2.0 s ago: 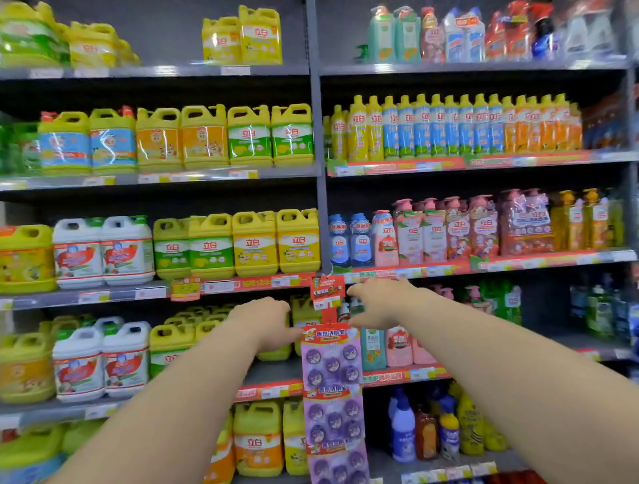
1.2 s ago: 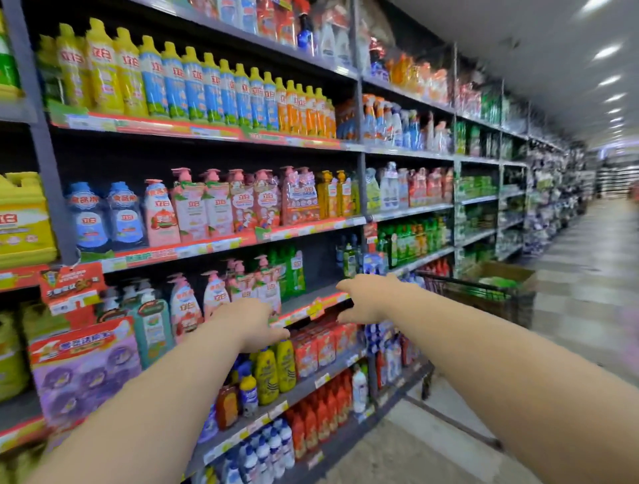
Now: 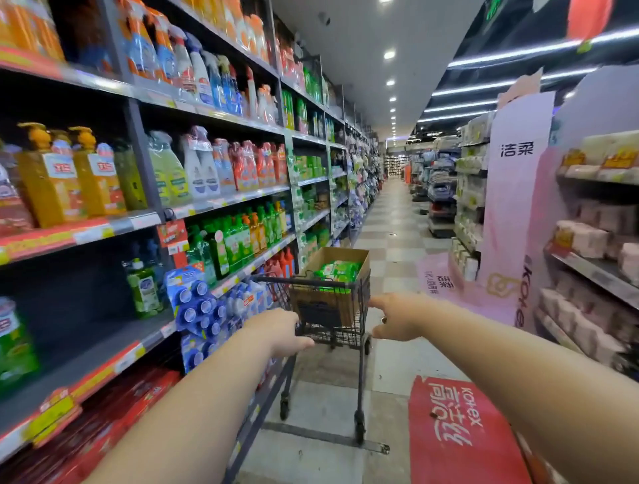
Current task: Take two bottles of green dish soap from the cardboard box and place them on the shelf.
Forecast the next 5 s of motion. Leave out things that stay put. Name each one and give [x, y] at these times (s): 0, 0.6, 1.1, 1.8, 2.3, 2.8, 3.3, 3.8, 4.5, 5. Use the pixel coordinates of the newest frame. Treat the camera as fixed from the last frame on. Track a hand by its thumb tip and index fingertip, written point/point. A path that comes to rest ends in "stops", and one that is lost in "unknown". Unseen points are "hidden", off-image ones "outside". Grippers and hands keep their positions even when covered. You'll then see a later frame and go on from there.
left hand: [314, 339]/[294, 319] [362, 275]/[348, 267] [381, 256]/[368, 253] [371, 247]/[362, 245] [363, 251]/[352, 251] [345, 259]/[335, 262] [334, 271]/[326, 278] [336, 280]/[329, 288] [338, 279]/[334, 289] [339, 272]/[336, 282]
right hand: [367, 330]/[367, 301] [399, 273]/[398, 257] [412, 253]/[410, 242] [389, 241]/[387, 235] [383, 238]/[378, 235] [364, 245]/[357, 243] [346, 256]/[340, 257] [336, 267]/[334, 270] stops

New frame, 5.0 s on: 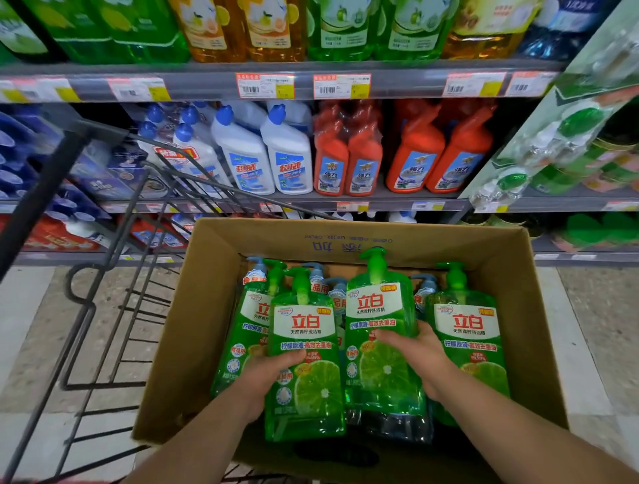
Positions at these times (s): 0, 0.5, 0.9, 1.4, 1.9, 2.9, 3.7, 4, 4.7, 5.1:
green dish soap pump bottle: [304, 363] [273, 332] [162, 318] outside hidden outside outside outside outside outside
green dish soap pump bottle: [382, 341] [372, 318] [296, 278] outside hidden outside outside outside outside outside
left hand: [310, 358]/[296, 349] [273, 338]/[260, 318] [137, 353]/[137, 314] outside unknown
right hand: [371, 334]/[396, 321] [364, 316]/[384, 286] [286, 280]/[298, 237] outside unknown

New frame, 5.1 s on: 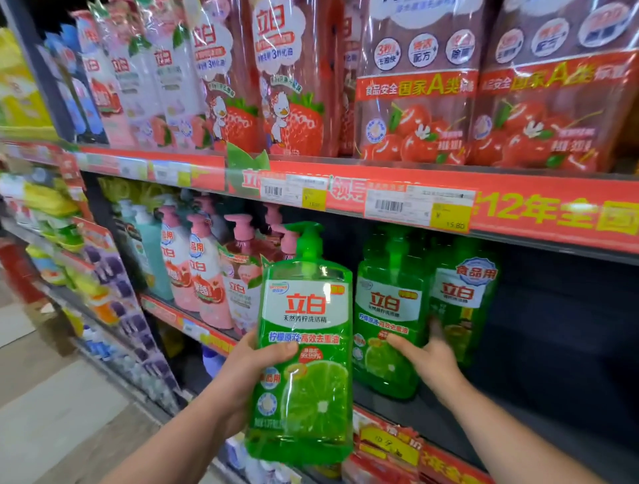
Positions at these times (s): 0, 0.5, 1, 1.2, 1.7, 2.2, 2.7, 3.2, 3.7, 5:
green dish soap pump bottle: [303, 356] [292, 347] [337, 356] [387, 358] [463, 358] [462, 341] [455, 330] [454, 330] [443, 333] hidden
green dish soap pump bottle: [390, 321] [386, 309] [381, 307] [381, 307] [381, 307] [381, 307] [381, 307] [381, 307] [381, 307] hidden
left hand: [300, 360]/[300, 335] [287, 352]/[289, 323] [329, 357]/[329, 329] [386, 367]/[373, 327] [427, 348]/[410, 304] [377, 304]/[400, 267] [375, 302]/[400, 265] [368, 310]/[390, 273] [396, 329]/[404, 285] unknown
right hand: [387, 339]/[409, 317] [380, 334]/[413, 310] [397, 294]/[402, 302] [390, 336]/[390, 319] [463, 369]/[488, 332] [461, 355]/[487, 313] [453, 344]/[479, 306] [452, 344]/[483, 307] [475, 354]/[513, 311] unknown

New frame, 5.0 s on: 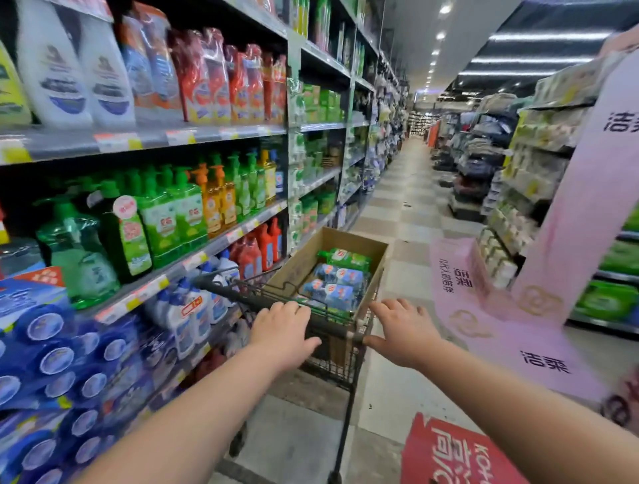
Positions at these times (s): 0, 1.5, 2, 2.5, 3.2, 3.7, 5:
left hand: [321, 337]/[306, 312] [367, 262]/[354, 260] [347, 271]/[330, 269] [325, 287]/[306, 289] [323, 304]/[292, 312] [323, 310]/[298, 321] [323, 304]/[309, 322]
right hand: [359, 333]/[367, 300] [389, 246]/[382, 235] [375, 242]/[367, 234] [354, 250]/[349, 245] [344, 261]/[346, 250] [344, 261]/[347, 252] [341, 266]/[345, 262]

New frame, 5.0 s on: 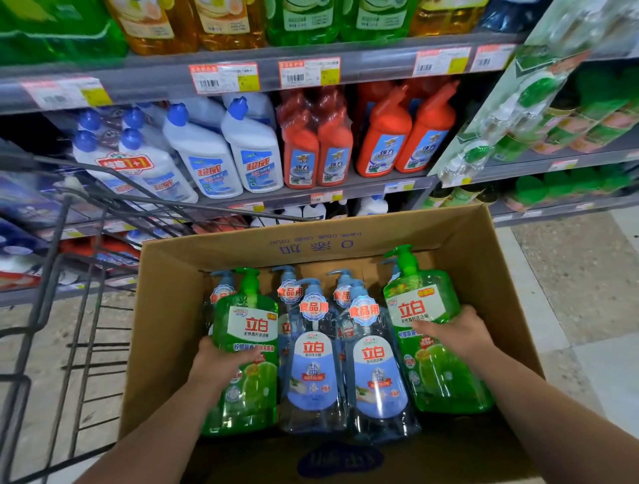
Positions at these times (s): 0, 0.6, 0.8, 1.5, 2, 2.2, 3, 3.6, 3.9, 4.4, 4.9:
green dish soap pump bottle: [245, 359] [239, 343] [218, 353] hidden hidden hidden hidden hidden hidden hidden hidden
green dish soap pump bottle: [434, 337] [409, 311] [409, 326] hidden hidden hidden hidden hidden hidden hidden hidden
left hand: [264, 353]/[230, 342] [258, 337]/[232, 317] [240, 340]/[203, 317] unknown
right hand: [409, 326]/[446, 318] [383, 292]/[406, 271] [374, 287]/[388, 263] unknown

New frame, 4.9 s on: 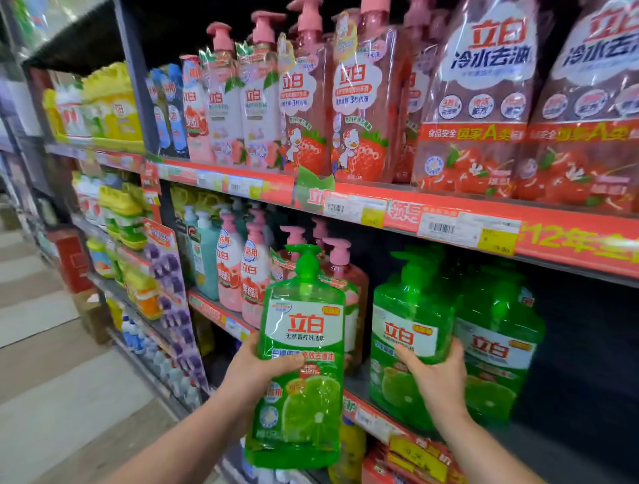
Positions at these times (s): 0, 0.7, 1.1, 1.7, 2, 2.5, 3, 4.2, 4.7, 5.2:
green dish soap pump bottle: [300, 367] [321, 363] [359, 373] [499, 388] [493, 384] [468, 380] stops
green dish soap pump bottle: [409, 347] [390, 341] [400, 332] stops
left hand: [307, 371]/[293, 337] [325, 363]/[311, 332] [364, 378]/[345, 337] [491, 395]/[472, 340] [425, 348]/[428, 296] [403, 356]/[421, 310] [397, 346]/[422, 309] [408, 337]/[430, 302] [405, 332]/[432, 298] [392, 351]/[420, 316]
right hand: [393, 349]/[430, 334] [378, 351]/[420, 338] [419, 332]/[419, 329] [496, 403]/[536, 362] [487, 397]/[528, 364] [463, 396]/[490, 362] [462, 396]/[503, 368] [473, 388]/[511, 359] [466, 399]/[501, 370] [464, 393]/[502, 370]

